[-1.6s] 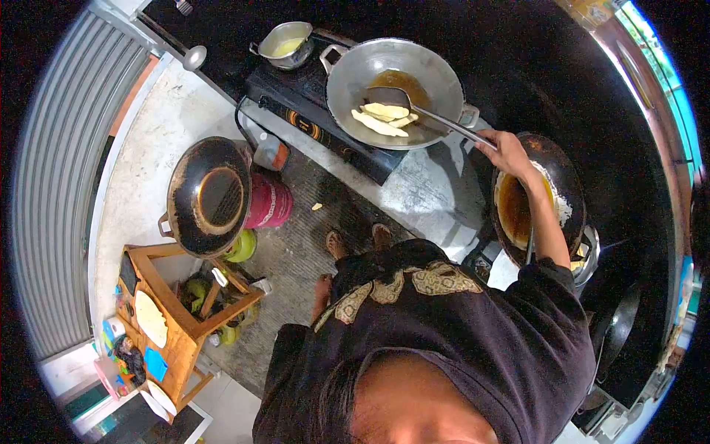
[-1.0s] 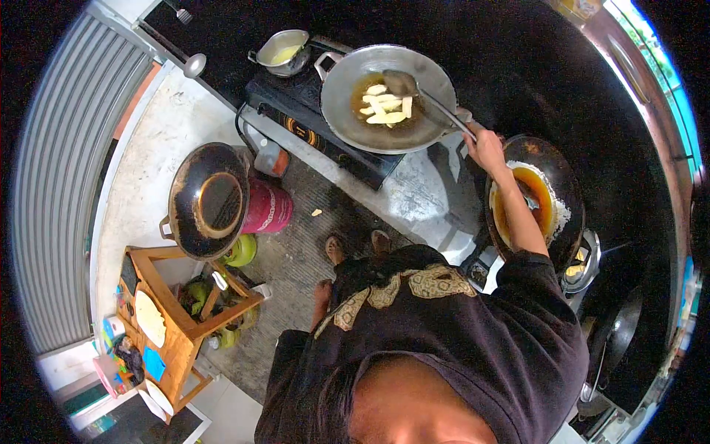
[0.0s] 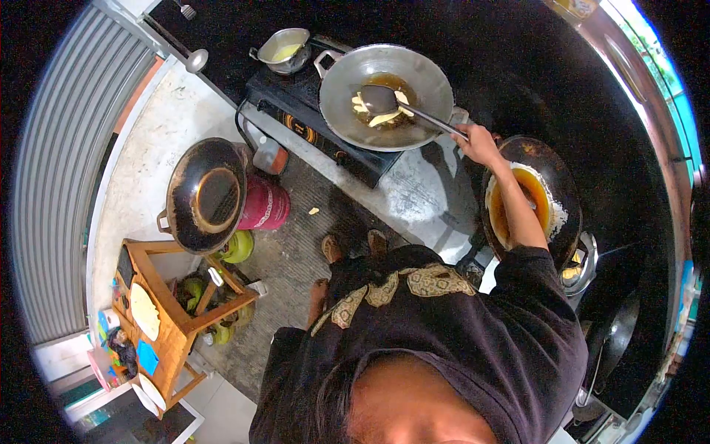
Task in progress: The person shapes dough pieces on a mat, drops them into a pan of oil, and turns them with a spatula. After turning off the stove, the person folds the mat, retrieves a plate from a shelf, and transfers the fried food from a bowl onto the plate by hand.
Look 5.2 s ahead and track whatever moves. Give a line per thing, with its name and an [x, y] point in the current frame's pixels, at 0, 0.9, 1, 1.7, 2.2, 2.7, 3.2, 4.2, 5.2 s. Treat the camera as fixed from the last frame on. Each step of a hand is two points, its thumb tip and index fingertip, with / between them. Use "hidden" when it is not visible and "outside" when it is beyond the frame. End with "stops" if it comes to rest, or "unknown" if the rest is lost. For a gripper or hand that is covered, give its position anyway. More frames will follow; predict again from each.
long metal spatula: [415, 111] [415, 110] [418, 106] [437, 113] [426, 111] [434, 112] [426, 114] [410, 123] [399, 112]
left hand: [326, 279]/[327, 278] [327, 281]/[324, 282] [326, 281]/[325, 280] [329, 282]/[327, 281] [327, 282]/[326, 281] [326, 280]/[326, 281] [326, 279]/[327, 280] [326, 282]/[325, 282] [327, 293]/[327, 293]
right hand: [456, 135]/[456, 129] [456, 136]/[456, 128] [458, 132]/[458, 124] [468, 133]/[472, 129] [458, 139]/[464, 133] [468, 140]/[473, 135] [463, 143]/[468, 135] [447, 149]/[452, 140] [417, 146]/[411, 128]

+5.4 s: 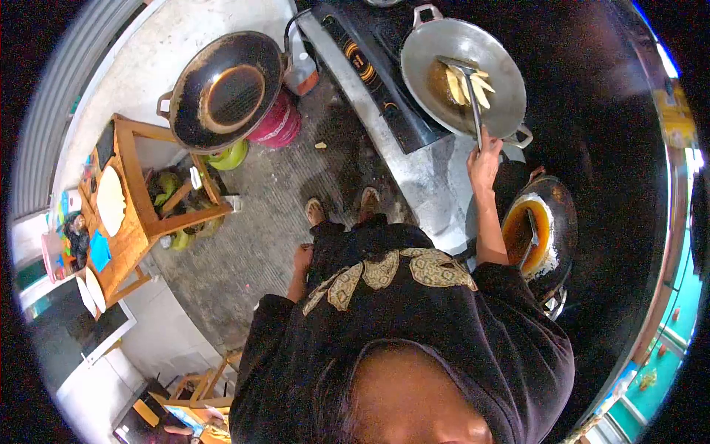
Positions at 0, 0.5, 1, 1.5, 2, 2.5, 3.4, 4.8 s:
long metal spatula: [474, 102] [481, 118] [481, 118] [481, 118] [481, 118] [481, 118] hidden hidden
left hand: [311, 245]/[310, 245] [292, 259]/[297, 259] [280, 264]/[284, 263] [279, 265]/[283, 263] [274, 263]/[279, 263] [251, 225]/[235, 221] [324, 430]/[319, 430] outside
right hand: [479, 147]/[484, 128] [380, 115]/[377, 128] [394, 108]/[387, 118] [403, 109]/[392, 116] [395, 110]/[386, 119] [229, 231]/[224, 246] [320, 424]/[337, 424] outside

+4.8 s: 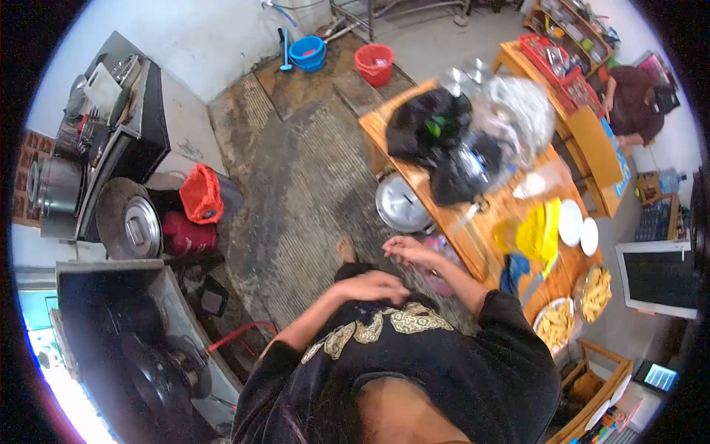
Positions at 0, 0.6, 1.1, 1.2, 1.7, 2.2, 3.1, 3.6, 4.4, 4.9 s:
left hand: [401, 294]/[398, 301] [341, 128]/[352, 137] [394, 19]/[385, 23] [409, 4]/[413, 11] [428, 13]/[432, 12] [399, 14]/[395, 17] outside outside [538, 22]/[529, 20] [537, 22]/[529, 19]
right hand: [388, 249]/[385, 249] [340, 72]/[335, 77] [409, 38]/[402, 40] [412, 46]/[407, 47] [432, 14]/[427, 17] [487, 49]/[487, 57] [548, 21]/[545, 26] [565, 31]/[566, 34] [571, 24]/[573, 25] [576, 29]/[577, 30]

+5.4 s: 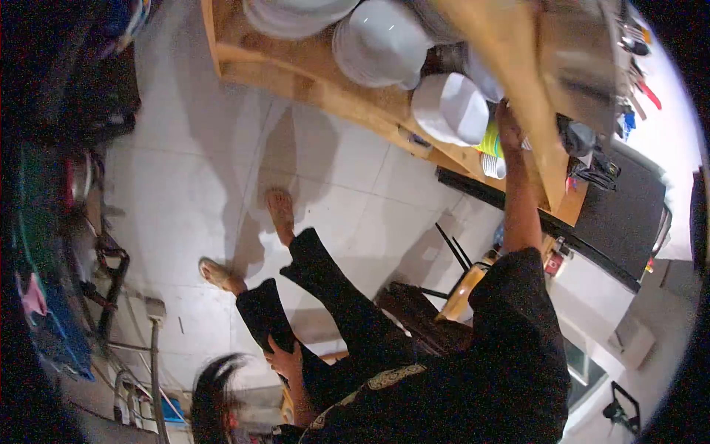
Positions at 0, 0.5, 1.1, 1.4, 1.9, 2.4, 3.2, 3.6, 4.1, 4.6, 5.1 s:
white squarish plate: [485, 73] [490, 142] [308, 421] [252, 443] outside outside outside outside outside outside outside
left hand: [295, 347]/[267, 338] [299, 343]/[287, 336] [291, 425]/[287, 404] outside/[265, 440] outside outside outside outside outside outside outside
right hand: [509, 102]/[512, 96] [515, 175]/[520, 167] [375, 426]/[361, 440] outside/[284, 443] [209, 434]/[204, 422] outside outside outside outside outside outside

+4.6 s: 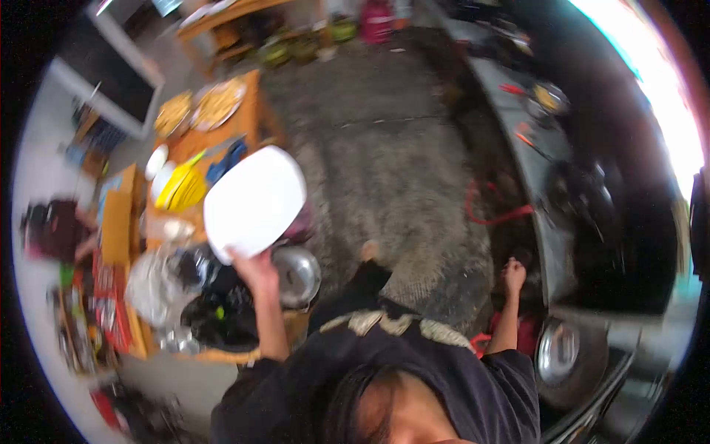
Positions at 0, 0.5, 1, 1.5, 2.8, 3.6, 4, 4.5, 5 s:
white squarish plate: [255, 203] [244, 121] [223, 117] [201, 119] [200, 115] [200, 104] [201, 111] [195, 112] [194, 112]
handful of golden fritters: hidden hidden hidden hidden [164, 107] [199, 106] [199, 115] [193, 117] [194, 119]
handful of golden fritters: hidden hidden hidden hidden hidden hidden hidden [165, 99] [194, 109]
left hand: [224, 246]/[236, 230] [226, 154]/[233, 153] [218, 137]/[223, 141] [201, 128]/[206, 137] [197, 130]/[200, 134] [194, 123]/[198, 125] [196, 129]/[201, 132] [190, 130]/[194, 134] [192, 128]/[195, 133]
right hand: [512, 258]/[508, 269] [428, 157]/[431, 161] [288, 50]/[296, 52] [183, 86]/[182, 82] [166, 108]/[158, 111] [180, 104]/[175, 112] [167, 111]/[164, 121] [167, 98]/[159, 105] [170, 103]/[166, 107]

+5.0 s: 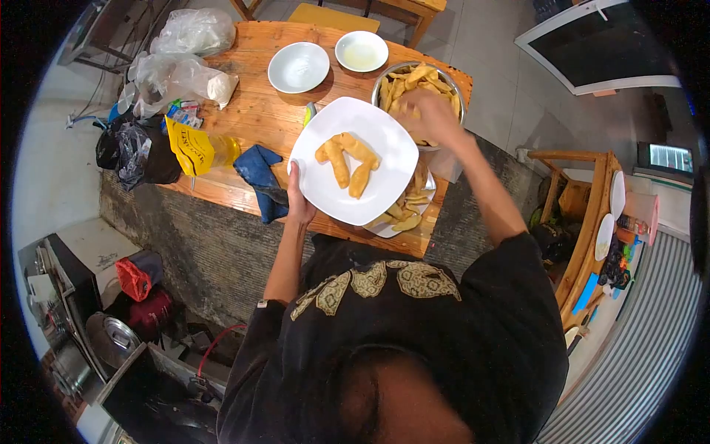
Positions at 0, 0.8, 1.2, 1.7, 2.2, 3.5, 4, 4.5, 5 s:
white squarish plate: [353, 161] [353, 150] [334, 169] [336, 162] [346, 158] [358, 153] [354, 157] [349, 160] [367, 153]
handful of golden fritters: [334, 159] [330, 150] [310, 171] [312, 164] [323, 160] [332, 155] [328, 158] [324, 161] [340, 150]
handful of golden fritters: [361, 162] [356, 152] [334, 172] [336, 165] [346, 162] [356, 161] [351, 163] [346, 165] [360, 172]
golden fritter: hidden [383, 129] [350, 161] [351, 152] [361, 149] hidden hidden hidden hidden
handful of golden fritters: hidden hidden hidden [404, 106] [419, 101] [371, 141] [367, 145] [363, 148] [384, 137]
handful of golden fritters: hidden hidden hidden hidden hidden [427, 121] [420, 121] [420, 119] [362, 153]
left hand: [293, 163]/[312, 153] [296, 158]/[313, 148] [278, 182]/[293, 169] [281, 175]/[296, 162] [291, 169]/[307, 157] [303, 162]/[318, 151] unknown
right hand: [397, 118]/[402, 104] [386, 138]/[392, 123] [406, 108]/[420, 101] [394, 114]/[406, 102] [406, 106]/[416, 93] [384, 146]/[385, 144] [414, 115]/[418, 101] [418, 114]/[423, 100] [371, 175]/[375, 156]

